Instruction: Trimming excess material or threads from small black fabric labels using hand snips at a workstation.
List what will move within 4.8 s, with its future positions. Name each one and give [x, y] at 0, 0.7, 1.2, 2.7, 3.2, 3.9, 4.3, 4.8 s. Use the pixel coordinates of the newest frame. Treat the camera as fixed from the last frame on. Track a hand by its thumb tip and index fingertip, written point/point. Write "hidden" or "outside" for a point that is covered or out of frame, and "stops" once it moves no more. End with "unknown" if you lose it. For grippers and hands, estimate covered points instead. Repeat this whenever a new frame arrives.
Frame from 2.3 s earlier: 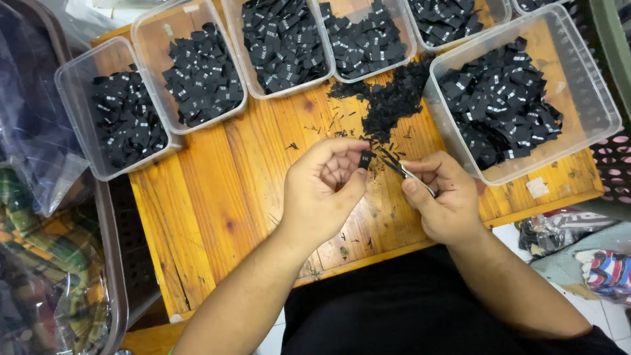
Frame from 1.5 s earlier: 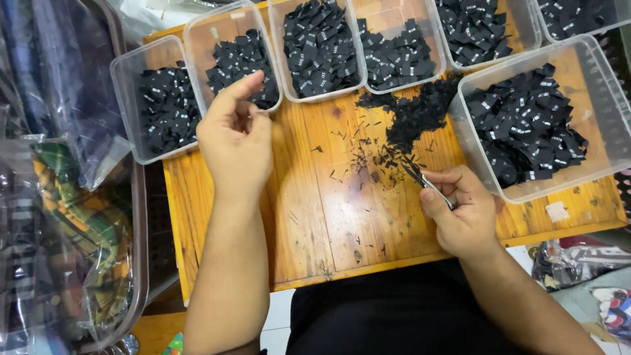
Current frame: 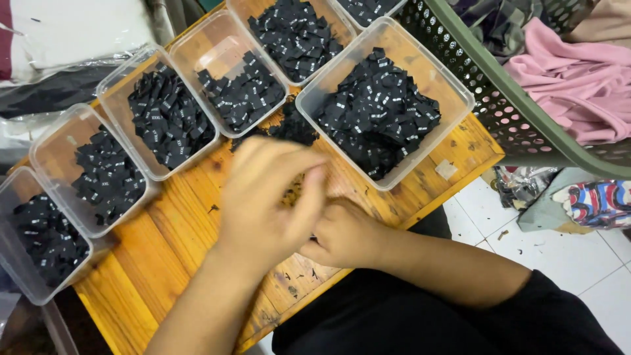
metal thread snips: [314, 239] [311, 236] [309, 234] [290, 199] [302, 211] [316, 216] [315, 212] [312, 211]
small black fabric label: hidden hidden hidden [314, 189] [229, 223] [259, 212] [267, 208] [270, 206]
left hand: [317, 164]/[327, 167] [386, 128]/[382, 143] [384, 130]/[381, 132] [322, 202]/[301, 170] [229, 231]/[230, 221] [256, 214]/[258, 207] [266, 212]/[263, 199] [265, 210]/[269, 203]
right hand: [297, 238]/[301, 225] [295, 239]/[297, 223] [296, 238]/[305, 226] [293, 236]/[287, 218] [294, 224]/[295, 205] [311, 225]/[311, 208] [312, 217]/[310, 203] [309, 214]/[308, 201]

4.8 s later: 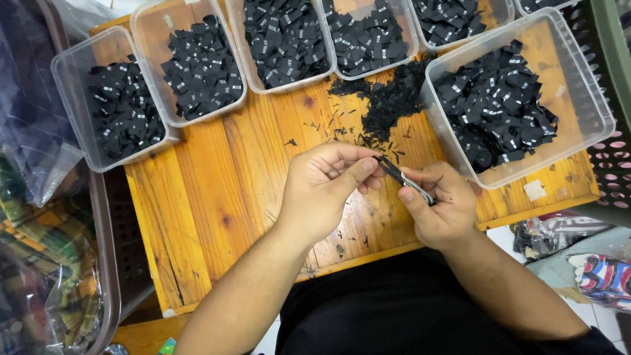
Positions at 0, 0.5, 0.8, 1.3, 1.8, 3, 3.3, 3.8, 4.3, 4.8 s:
metal thread snips: [405, 180] [406, 180] [407, 181] [407, 181] [412, 177] [406, 181] [411, 179] [404, 181] [416, 173] [417, 172]
small black fabric label: [379, 159] [382, 160] [383, 161] [382, 161] [383, 163] [381, 164] [384, 166] [380, 169] [366, 148] [359, 142]
left hand: [372, 161]/[378, 155] [379, 166]/[382, 157] [377, 167]/[380, 157] [377, 167]/[380, 157] [379, 167]/[383, 158] [378, 169]/[382, 163] [378, 169]/[382, 161] [376, 171]/[381, 163] [360, 155]/[366, 142] [340, 152]/[362, 129]
right hand: [403, 183]/[403, 170] [401, 184]/[403, 169] [401, 183]/[403, 170] [402, 183]/[405, 173] [411, 180]/[410, 170] [401, 181]/[403, 173] [410, 180]/[407, 169] [397, 186]/[402, 175] [416, 177]/[417, 164] [417, 176]/[421, 163]

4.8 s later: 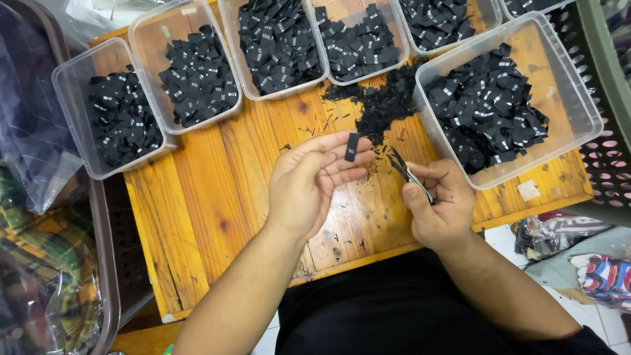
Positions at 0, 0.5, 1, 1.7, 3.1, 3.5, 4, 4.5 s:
metal thread snips: [410, 176] [407, 179] [378, 189] [377, 199] [384, 203] [394, 197] [391, 185] [394, 188]
small black fabric label: [352, 147] [351, 147] [475, 50] hidden hidden hidden hidden hidden
small black fabric label: hidden hidden hidden hidden hidden [500, 120] [344, 162] [355, 164]
left hand: [334, 156]/[355, 134] [348, 150]/[355, 135] [462, 52]/[481, 39] [542, 3]/outside [545, 116]/[549, 124] [486, 121]/[500, 112] [341, 166]/[344, 159] [349, 166]/[354, 162]
right hand: [410, 180]/[414, 167] [404, 182]/[407, 169] [372, 197]/[376, 177] [369, 208]/[376, 188] [372, 205]/[386, 192] [376, 195]/[382, 177] [388, 194]/[393, 174] [393, 190]/[396, 181]

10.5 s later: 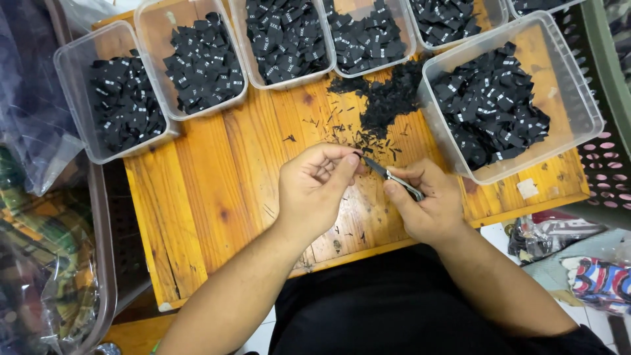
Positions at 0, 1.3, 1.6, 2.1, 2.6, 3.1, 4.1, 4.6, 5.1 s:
small black fabric label: [358, 155] [360, 156] [361, 157] [363, 160] [363, 161] [366, 167] stops
left hand: [353, 157]/[359, 151] [356, 161]/[363, 155] [357, 160]/[362, 156] [360, 164]/[365, 160] [359, 164]/[364, 159] [363, 169]/[370, 163] [365, 171]/[370, 168] [363, 172]/[368, 171] [360, 169]/[365, 166]

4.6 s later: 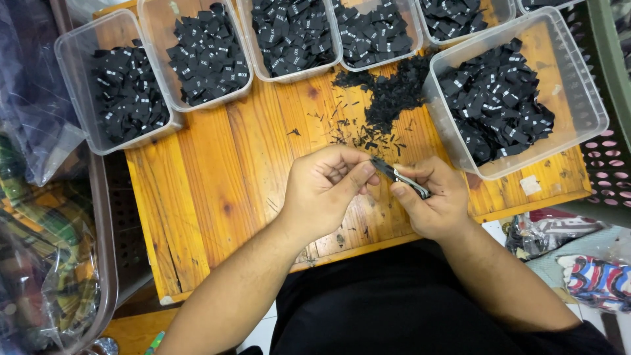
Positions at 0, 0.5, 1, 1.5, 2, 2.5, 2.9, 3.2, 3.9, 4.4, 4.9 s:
metal thread snips: [398, 177] [399, 178] [399, 178] [399, 179] [398, 179] [409, 168] [401, 167] [396, 170] stops
left hand: [370, 166]/[375, 165] [367, 162]/[373, 160] [368, 164]/[373, 160] [368, 165]/[374, 162] [368, 168]/[374, 165] [365, 162]/[374, 154] [359, 157]/[366, 149] [360, 157]/[366, 153] [365, 160]/[370, 156] stops
right hand: [397, 181]/[401, 171] [397, 183]/[400, 174] [397, 182]/[401, 174] [397, 184]/[399, 174] [395, 184]/[398, 175] [406, 173]/[406, 161] [402, 168]/[401, 158] [395, 173]/[397, 163] [396, 178]/[396, 170] [397, 175]/[397, 167] [399, 173]/[399, 167]

